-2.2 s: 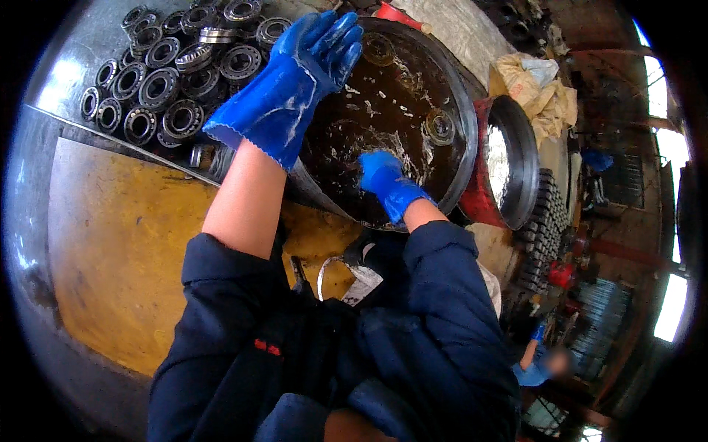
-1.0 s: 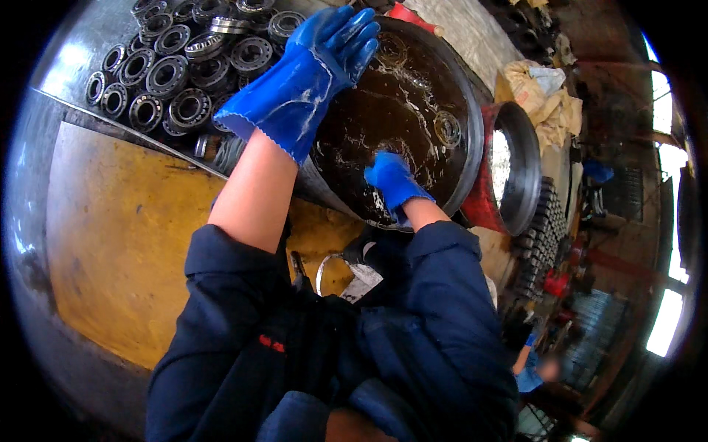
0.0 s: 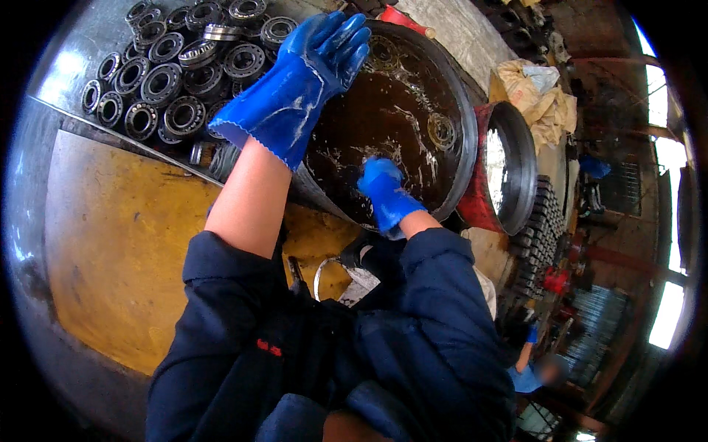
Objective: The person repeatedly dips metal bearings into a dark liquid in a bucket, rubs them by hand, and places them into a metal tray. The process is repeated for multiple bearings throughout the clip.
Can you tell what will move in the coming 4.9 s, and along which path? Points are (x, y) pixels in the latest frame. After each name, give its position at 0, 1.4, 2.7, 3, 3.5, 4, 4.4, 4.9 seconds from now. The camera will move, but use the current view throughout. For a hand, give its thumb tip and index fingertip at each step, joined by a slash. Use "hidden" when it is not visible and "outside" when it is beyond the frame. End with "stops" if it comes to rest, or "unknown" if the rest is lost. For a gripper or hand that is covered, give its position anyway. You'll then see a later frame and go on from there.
steel roller bearing: hidden (367, 171) (428, 149) (416, 148) (398, 150) (395, 147) (396, 143) (413, 157)
left hand: (316, 20)/(340, 15) (352, 31)/(374, 28) (373, 108)/(384, 115) (388, 163)/(396, 156) (379, 98)/(396, 119) (383, 96)/(397, 114) (377, 98)/(387, 112) (404, 136)/(400, 119)
right hand: (365, 179)/(365, 173) (382, 168)/(390, 165) (463, 180)/(451, 172) (449, 179)/(439, 167) (436, 178)/(427, 164) (441, 161)/(422, 150) (450, 153)/(420, 144) (455, 160)/(436, 148)

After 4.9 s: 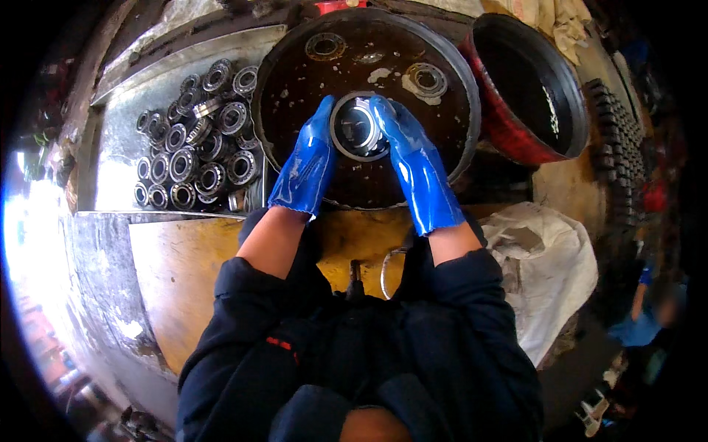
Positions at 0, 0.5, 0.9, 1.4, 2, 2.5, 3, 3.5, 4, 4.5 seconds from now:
steel roller bearing: (360, 126) (388, 116) (412, 114) (397, 118) (350, 122) (339, 122) (344, 131) (376, 146) (229, 117) (199, 123)
left hand: (338, 113)/(336, 100) (343, 101)/(358, 100) (355, 101)/(368, 101) (353, 103)/(366, 100) (344, 115)/(354, 111) (332, 118)/(343, 114) (338, 131)/(347, 126) (356, 151)/(363, 139) (218, 134)/(219, 116) (254, 100)/(259, 82)
right hand: (389, 104)/(380, 103) (361, 113)/(356, 106) (367, 125)/(359, 110) (404, 97)/(378, 96) (399, 101)/(383, 102) (395, 96)/(380, 98) (390, 97)/(380, 97) (386, 123)/(378, 126) (374, 120)/(365, 122) (376, 139)/(372, 133)

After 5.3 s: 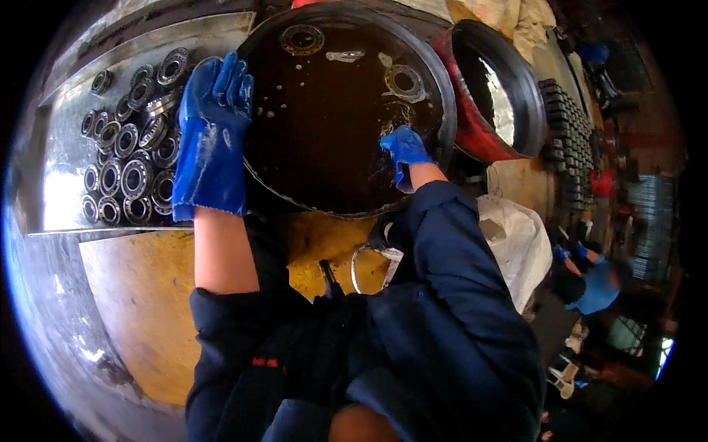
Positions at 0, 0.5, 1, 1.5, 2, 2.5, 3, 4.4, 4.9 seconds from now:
left hand: (197, 74)/(211, 64) (203, 74)/(220, 60) (202, 75)/(220, 63) (209, 71)/(231, 59) (195, 78)/(219, 52) (201, 76)/(226, 54) (309, 166)/(307, 156) stops
right hand: (377, 145)/(388, 141) (383, 163)/(388, 151) (378, 159)/(377, 150) (368, 160)/(373, 151) (341, 177)/(346, 165) (330, 182)/(338, 170) (334, 182)/(341, 170) (325, 170)/(334, 162) (345, 161)/(346, 159)

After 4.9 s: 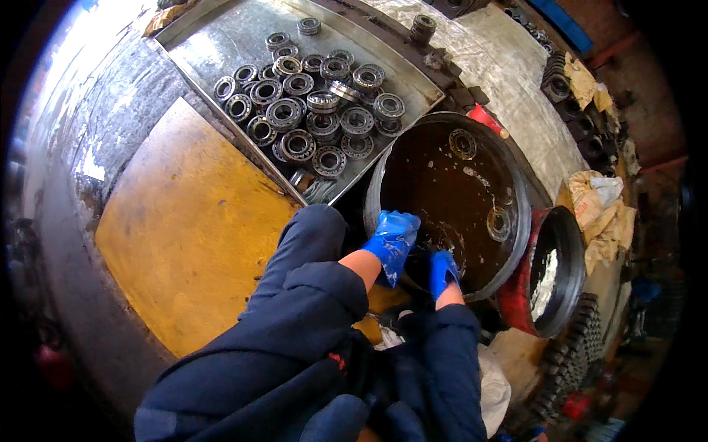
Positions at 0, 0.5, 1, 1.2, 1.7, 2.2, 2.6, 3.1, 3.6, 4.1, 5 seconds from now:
steel roller bearing: hidden hidden hidden (423, 241) (441, 247) (435, 245) hidden hidden hidden hidden hidden

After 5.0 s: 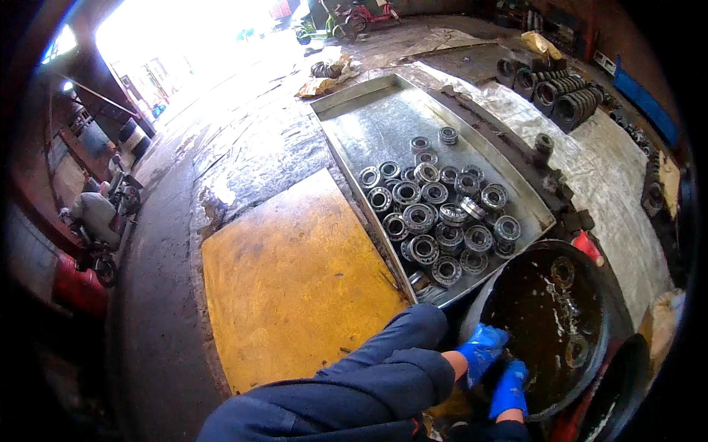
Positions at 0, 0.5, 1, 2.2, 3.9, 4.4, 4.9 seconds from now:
right hand: (508, 357)/(509, 361) (510, 360)/(510, 364) (507, 362)/(511, 362) (516, 365)/(516, 363) (513, 362)/(515, 364) (509, 346)/(514, 346) (501, 346)/(504, 350)

